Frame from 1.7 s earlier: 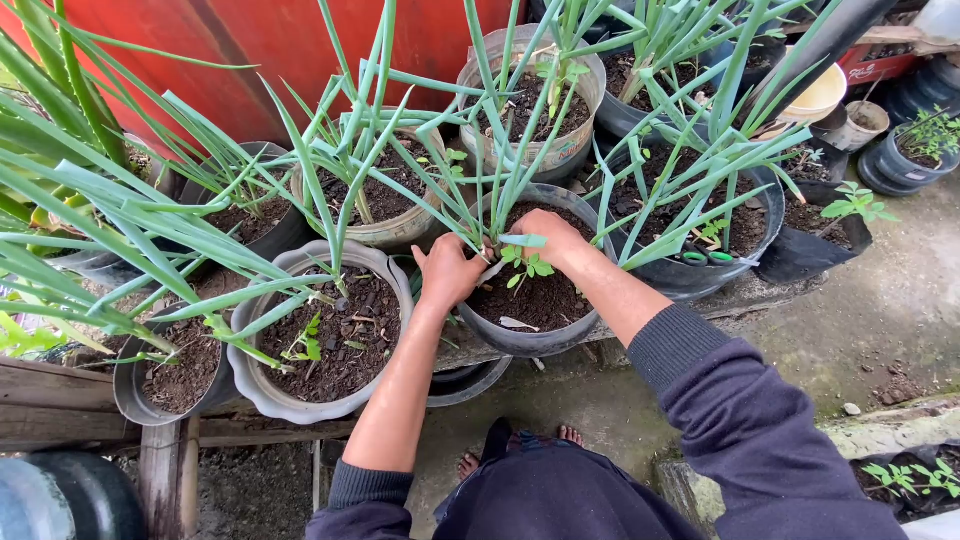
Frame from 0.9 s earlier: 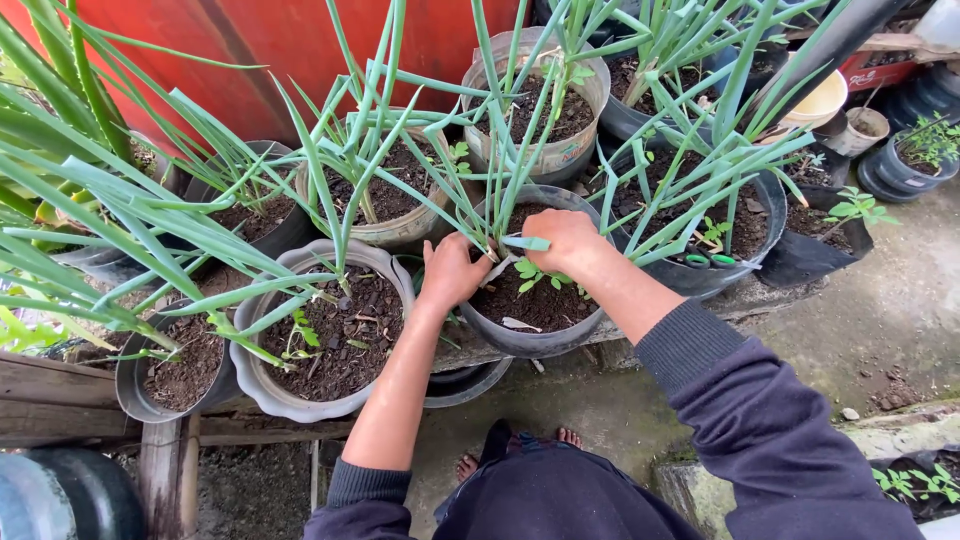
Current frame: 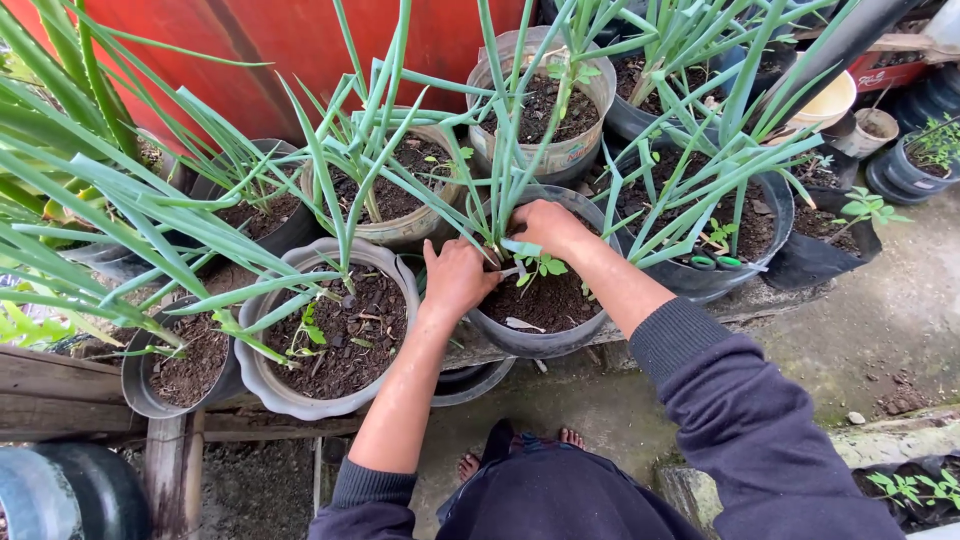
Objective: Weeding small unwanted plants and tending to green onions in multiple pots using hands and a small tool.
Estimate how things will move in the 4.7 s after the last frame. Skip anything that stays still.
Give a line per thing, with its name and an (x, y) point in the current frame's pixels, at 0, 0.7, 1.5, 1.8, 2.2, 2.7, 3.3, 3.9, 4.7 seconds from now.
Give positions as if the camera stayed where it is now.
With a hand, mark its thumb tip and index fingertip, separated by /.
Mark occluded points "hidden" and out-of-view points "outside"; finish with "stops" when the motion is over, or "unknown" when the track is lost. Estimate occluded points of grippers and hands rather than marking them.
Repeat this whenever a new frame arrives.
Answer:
left hand: (493, 276)/(489, 271) (488, 274)/(485, 270) (499, 260)/(497, 253) (506, 253)/(500, 245) (503, 254)/(503, 247) (499, 253)/(502, 249) (495, 253)/(502, 246) (499, 255)/(493, 252) (504, 261)/(502, 250)
right hand: (510, 240)/(509, 235) (511, 228)/(507, 233) (512, 240)/(504, 232) (521, 237)/(501, 228) (514, 236)/(506, 223) (517, 236)/(514, 231) (519, 230)/(517, 229) (515, 242)/(513, 239) (525, 226)/(532, 227)

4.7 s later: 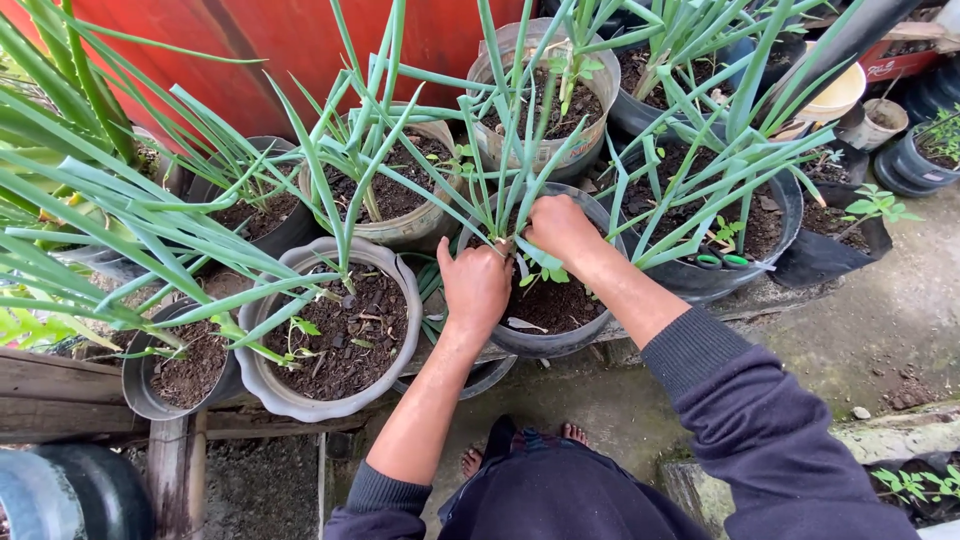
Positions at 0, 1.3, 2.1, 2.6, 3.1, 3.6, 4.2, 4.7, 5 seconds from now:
left hand: (506, 262)/(504, 251) (512, 256)/(493, 258) (485, 275)/(481, 264) (506, 263)/(488, 254) (500, 255)/(504, 248) (495, 259)/(507, 241) (494, 250)/(503, 242) (489, 259)/(496, 255) (485, 277)/(481, 279)
right hand: (527, 226)/(535, 226) (544, 226)/(536, 235) (549, 228)/(552, 237) (545, 228)/(548, 240) (521, 245)/(520, 237) (539, 240)/(524, 231) (532, 246)/(519, 229) (520, 248)/(512, 228) (533, 246)/(531, 236)

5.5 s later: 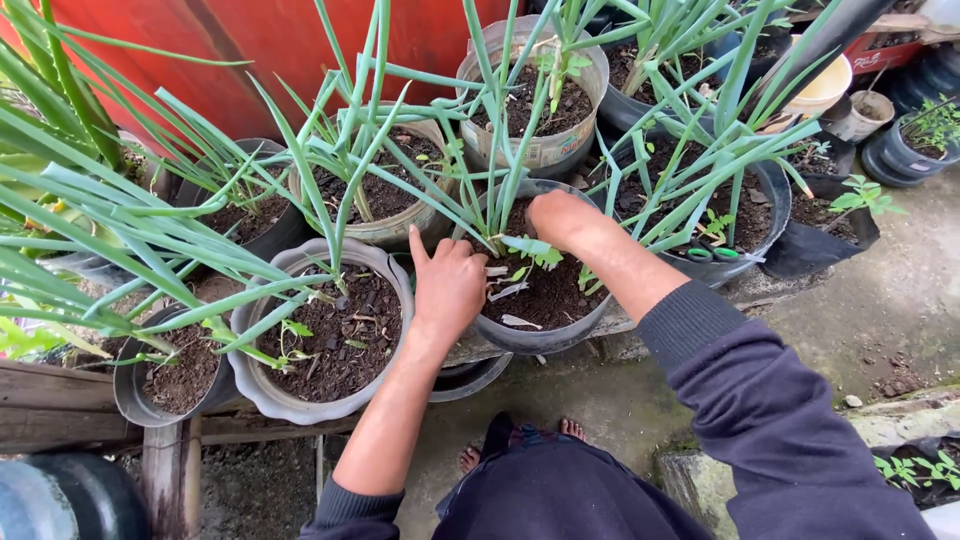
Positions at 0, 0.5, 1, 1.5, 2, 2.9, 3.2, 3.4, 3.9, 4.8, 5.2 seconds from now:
bunch of papery dried onion skins: (504, 283) (504, 283) (510, 288) (502, 292) (513, 281) (485, 269) (491, 292) (487, 297) (478, 274) (439, 262) (442, 259)
left hand: (480, 272)/(478, 265) (483, 277)/(485, 272) (504, 307)/(488, 281) (484, 285)/(484, 291) (514, 284)/(517, 279) (498, 278)/(512, 294) (495, 289)/(501, 309) (489, 296)/(493, 313) (498, 275)/(495, 274) (451, 268)/(463, 271) (449, 264)/(462, 271)
right hand: (538, 230)/(542, 234) (600, 230)/(587, 217) (549, 290)/(556, 280) (562, 274)/(571, 282) (552, 290)/(545, 285) (519, 286)/(505, 267) (507, 297)/(498, 288) (504, 303)/(494, 298) (508, 289)/(498, 271) (476, 290)/(485, 289) (482, 291)/(494, 290)

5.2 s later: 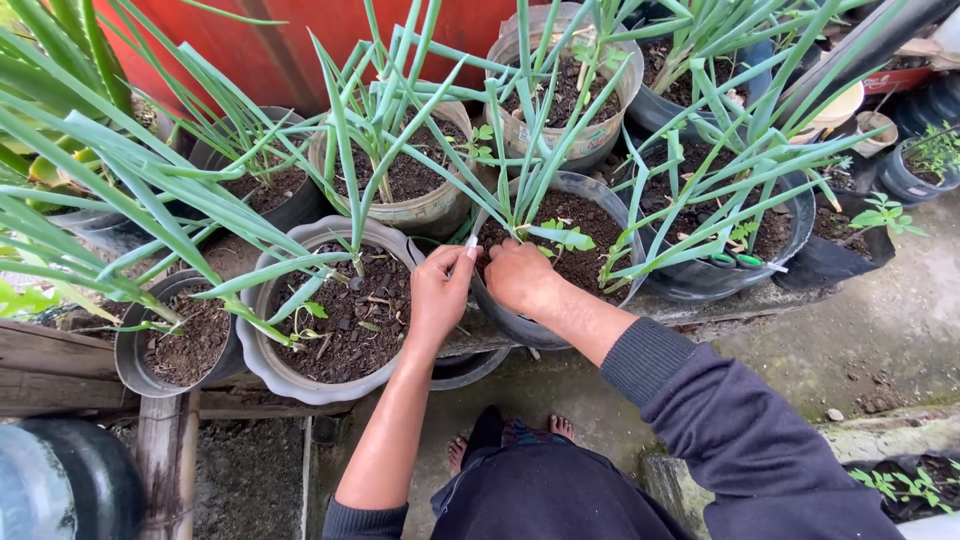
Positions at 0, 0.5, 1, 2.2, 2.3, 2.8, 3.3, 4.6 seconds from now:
bunch of papery dried onion skins: (471, 243) (478, 245) (483, 261) hidden hidden hidden hidden hidden
left hand: (471, 250)/(482, 257) (475, 254)/(483, 257) (479, 263)/(485, 252) (462, 266)/(472, 253) (463, 268)/(472, 254) (489, 273)/(494, 262) (518, 303)/(520, 272) (515, 297)/(498, 296)
right hand: (495, 280)/(506, 280) (510, 268)/(526, 288) (514, 264)/(512, 266) (501, 276)/(495, 284) (498, 284)/(493, 290) (526, 299)/(514, 306) (554, 305)/(546, 262) (569, 305)/(572, 307)

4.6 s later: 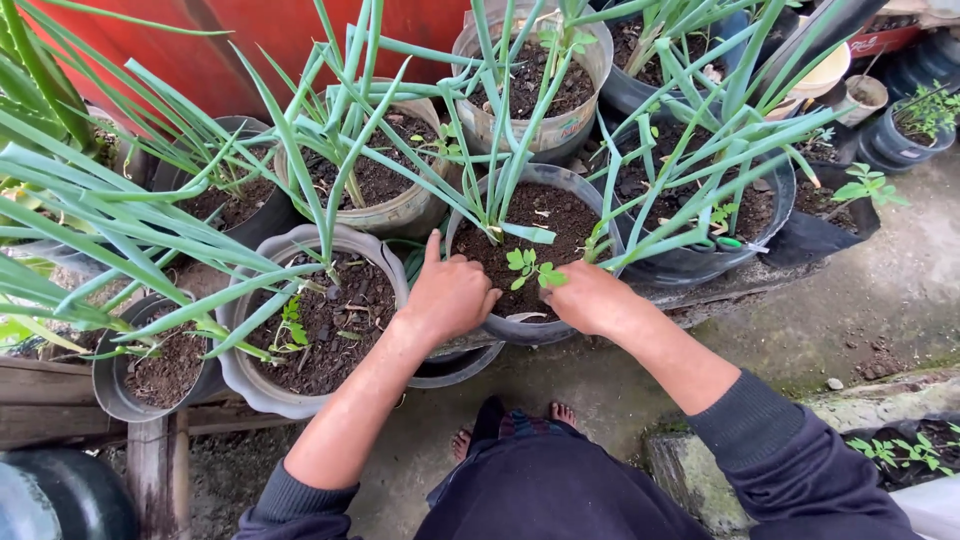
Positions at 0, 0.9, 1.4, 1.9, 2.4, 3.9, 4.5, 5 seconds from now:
left hand: (493, 295)/(478, 294) (492, 291)/(490, 288) (476, 280)/(477, 279) (477, 280)/(482, 271) (442, 324)/(451, 314) (458, 331)/(465, 322) (473, 249)/(481, 228) (477, 255)/(476, 255)
right hand: (550, 299)/(554, 300) (537, 300)/(553, 299) (568, 276)/(568, 276) (575, 204)/(579, 215) (555, 195)/(560, 206) (539, 210)/(540, 211) (498, 207)/(499, 198) (560, 229)/(561, 221)

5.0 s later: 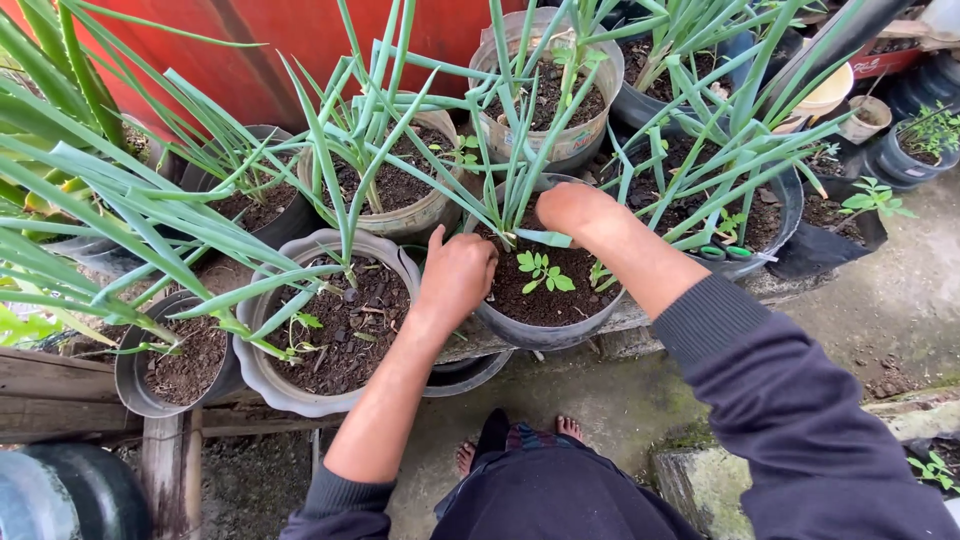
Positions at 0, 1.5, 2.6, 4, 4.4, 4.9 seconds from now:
left hand: (492, 261)/(491, 262) (503, 240)/(505, 232) (497, 243)/(496, 236) stops
right hand: (573, 239)/(574, 231) (579, 290)/(574, 278) (536, 246)/(527, 241) (519, 245)/(523, 241) (520, 259)/(521, 256) (519, 248)/(520, 243)

